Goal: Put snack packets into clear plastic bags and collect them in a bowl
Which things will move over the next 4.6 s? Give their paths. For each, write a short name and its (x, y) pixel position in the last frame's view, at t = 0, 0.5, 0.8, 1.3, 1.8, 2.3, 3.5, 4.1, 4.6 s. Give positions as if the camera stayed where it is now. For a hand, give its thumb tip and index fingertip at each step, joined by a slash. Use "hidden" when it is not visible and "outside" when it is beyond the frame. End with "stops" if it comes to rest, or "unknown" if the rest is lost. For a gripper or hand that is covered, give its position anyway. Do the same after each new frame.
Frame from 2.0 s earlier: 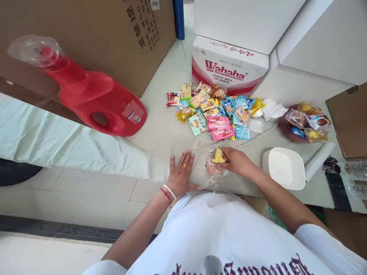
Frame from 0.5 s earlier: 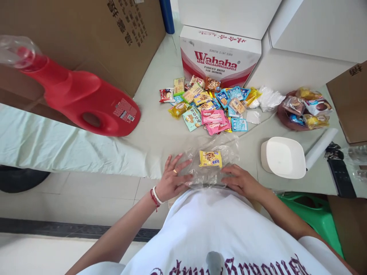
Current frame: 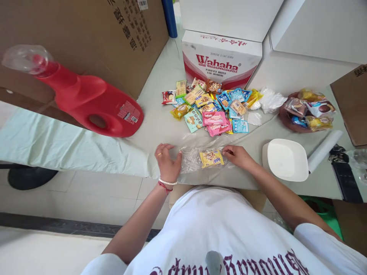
clear plastic bag: (203, 159) (214, 155) (215, 156) (211, 155) (212, 156) (210, 157) (209, 161) (222, 156) (219, 157)
left hand: (179, 151)/(174, 147) (209, 163)/(217, 157) (209, 164)/(217, 158) (209, 164)/(218, 158) (210, 164)/(218, 158) (204, 164)/(209, 166) (188, 150)/(186, 156) (210, 156)/(214, 157) (211, 159)/(216, 158)
right hand: (223, 152)/(223, 155) (233, 149)/(231, 150) (214, 138)/(210, 139) (206, 137)/(205, 137) (207, 142)/(208, 144) (212, 165)/(203, 164) (213, 168)/(200, 168) (216, 172)/(206, 171) (229, 154)/(228, 153)

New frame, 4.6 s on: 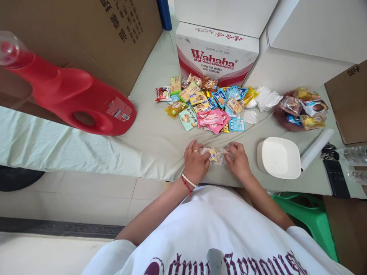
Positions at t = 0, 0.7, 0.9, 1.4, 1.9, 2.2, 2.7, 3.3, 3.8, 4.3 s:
yellow snack packet: (213, 155) (204, 156) (211, 153) (327, 82) (298, 97) (300, 95) (304, 95) (305, 97) (314, 98) (314, 98)
clear plastic bag: (214, 156) (204, 156) (211, 153) (327, 82) (298, 97) (300, 95) (304, 95) (305, 97) (314, 98) (314, 98)
clear plastic bag: (251, 116) (251, 116) (251, 116) (251, 116) (251, 116) (251, 116) (251, 116) (251, 116) (252, 114) (231, 149)
left hand: (206, 158)/(211, 157) (203, 156)/(198, 156) (212, 154)/(205, 151) (188, 163)/(188, 163) (188, 162)/(191, 162) (188, 163)/(190, 162) (189, 163)/(191, 163) (188, 164)/(191, 164) (185, 166)/(188, 166) (231, 151)/(226, 150)
right hand: (224, 153)/(224, 152) (200, 171)/(199, 152) (208, 162)/(206, 149) (349, 67)/(336, 72) (305, 93)/(307, 94) (310, 89)/(310, 91) (303, 102)/(305, 94) (300, 101)/(310, 88) (258, 119)/(256, 121) (233, 150)/(233, 149)

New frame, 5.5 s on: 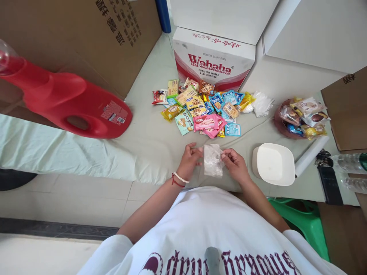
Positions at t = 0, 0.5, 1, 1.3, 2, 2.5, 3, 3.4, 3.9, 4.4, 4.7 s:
clear plastic bag: (213, 160) (220, 161) (211, 149) (212, 150) (213, 166) (210, 166) (214, 169) stops
left hand: (203, 148)/(197, 145) (211, 164)/(205, 161) (183, 138)/(182, 141) (216, 157)/(209, 159) (206, 164)/(203, 169) (199, 177)/(205, 178) (221, 165)/(215, 167) (217, 165)/(214, 167) (215, 161)/(212, 164) (219, 167)/(218, 166) (218, 164)/(219, 167)
right hand: (222, 155)/(222, 157) (239, 148)/(241, 149) (238, 150)/(238, 152) (235, 164)/(234, 164) (223, 163)/(221, 161) (222, 169)/(220, 169) (221, 179)/(214, 175) (217, 181)/(211, 180) (216, 183)/(211, 184) (218, 172)/(219, 167) (216, 168)/(217, 165)

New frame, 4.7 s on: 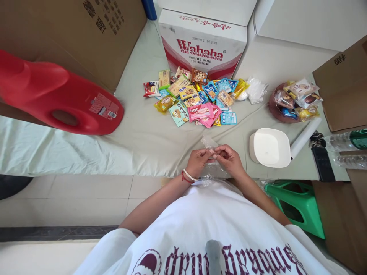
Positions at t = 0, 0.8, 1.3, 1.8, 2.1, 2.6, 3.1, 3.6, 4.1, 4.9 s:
clear plastic bag: (212, 158) (210, 155) (212, 149) (204, 154) (213, 152) (212, 153) (212, 153) (212, 153) (212, 153) (202, 156)
bunch of pink wafer packets: (204, 114) (204, 114) (204, 114) (204, 114) (204, 114) (200, 114) (208, 115) (203, 151) (200, 153) (201, 154)
left hand: (216, 151)/(216, 154) (212, 151)/(213, 154) (192, 145)/(188, 148) (178, 142)/(175, 138) (191, 158)/(197, 152) (193, 162)/(198, 154) (195, 165)/(194, 146) (189, 163)/(189, 144) (176, 163)/(181, 148) (182, 170)/(179, 167)
right hand: (214, 155)/(215, 152) (218, 149)/(219, 149) (233, 138)/(234, 142) (231, 134)/(230, 135) (236, 135)/(234, 137) (204, 119)/(196, 104) (214, 121)/(207, 107) (208, 159)/(200, 143) (202, 163)/(197, 143) (223, 164)/(218, 162)

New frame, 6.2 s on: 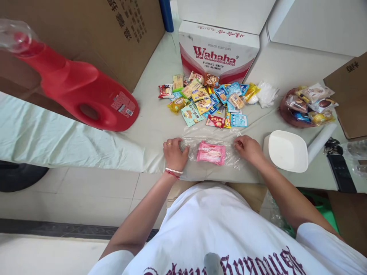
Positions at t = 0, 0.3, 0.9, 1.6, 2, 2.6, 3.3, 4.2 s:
clear plastic bag: (210, 149) (210, 147) (210, 152) (208, 153) (210, 154) (215, 153) (205, 150) (233, 156)
bunch of pink wafer packets: (211, 154) (211, 154) (211, 153) (207, 154) (206, 154) (212, 152) (204, 150) (235, 155)
left hand: (186, 145)/(182, 141) (188, 157)/(194, 151) (204, 158)/(211, 153) (180, 139)/(182, 139) (198, 145)/(192, 144) (209, 157)/(211, 155) (209, 165)/(214, 155) (227, 172)/(233, 159)
right hand: (234, 143)/(232, 143) (213, 134)/(211, 126) (214, 145)/(214, 146) (213, 159)/(203, 156) (212, 160)/(202, 157) (218, 161)/(210, 159) (214, 148)/(212, 150) (232, 159)/(229, 153)

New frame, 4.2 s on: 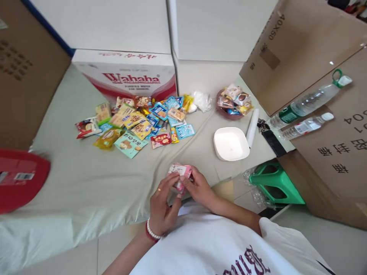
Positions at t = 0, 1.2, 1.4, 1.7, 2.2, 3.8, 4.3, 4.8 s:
clear plastic bag: (180, 175) (241, 96) (240, 96) (237, 94) (248, 88) hidden hidden hidden
bunch of pink wafer packets: (180, 175) (241, 96) (240, 96) (237, 94) (248, 88) hidden hidden hidden
dark red bowl of snacks: (233, 105) (229, 103) (229, 104) (229, 106) (234, 99) (243, 71) (242, 74) (242, 74)
white square bowl: (231, 144) (231, 144) (231, 144) (231, 144) (231, 144) (231, 144) (231, 144) (225, 112)
left hand: (179, 195)/(180, 179) (218, 92)/(211, 90) unknown
right hand: (179, 179)/(179, 172) (247, 98)/(247, 97) (246, 90)/(240, 94) (244, 91)/(239, 96) (249, 94)/(247, 94) (236, 84)/(235, 82) (237, 162)/(226, 155) (229, 115)/(223, 110)

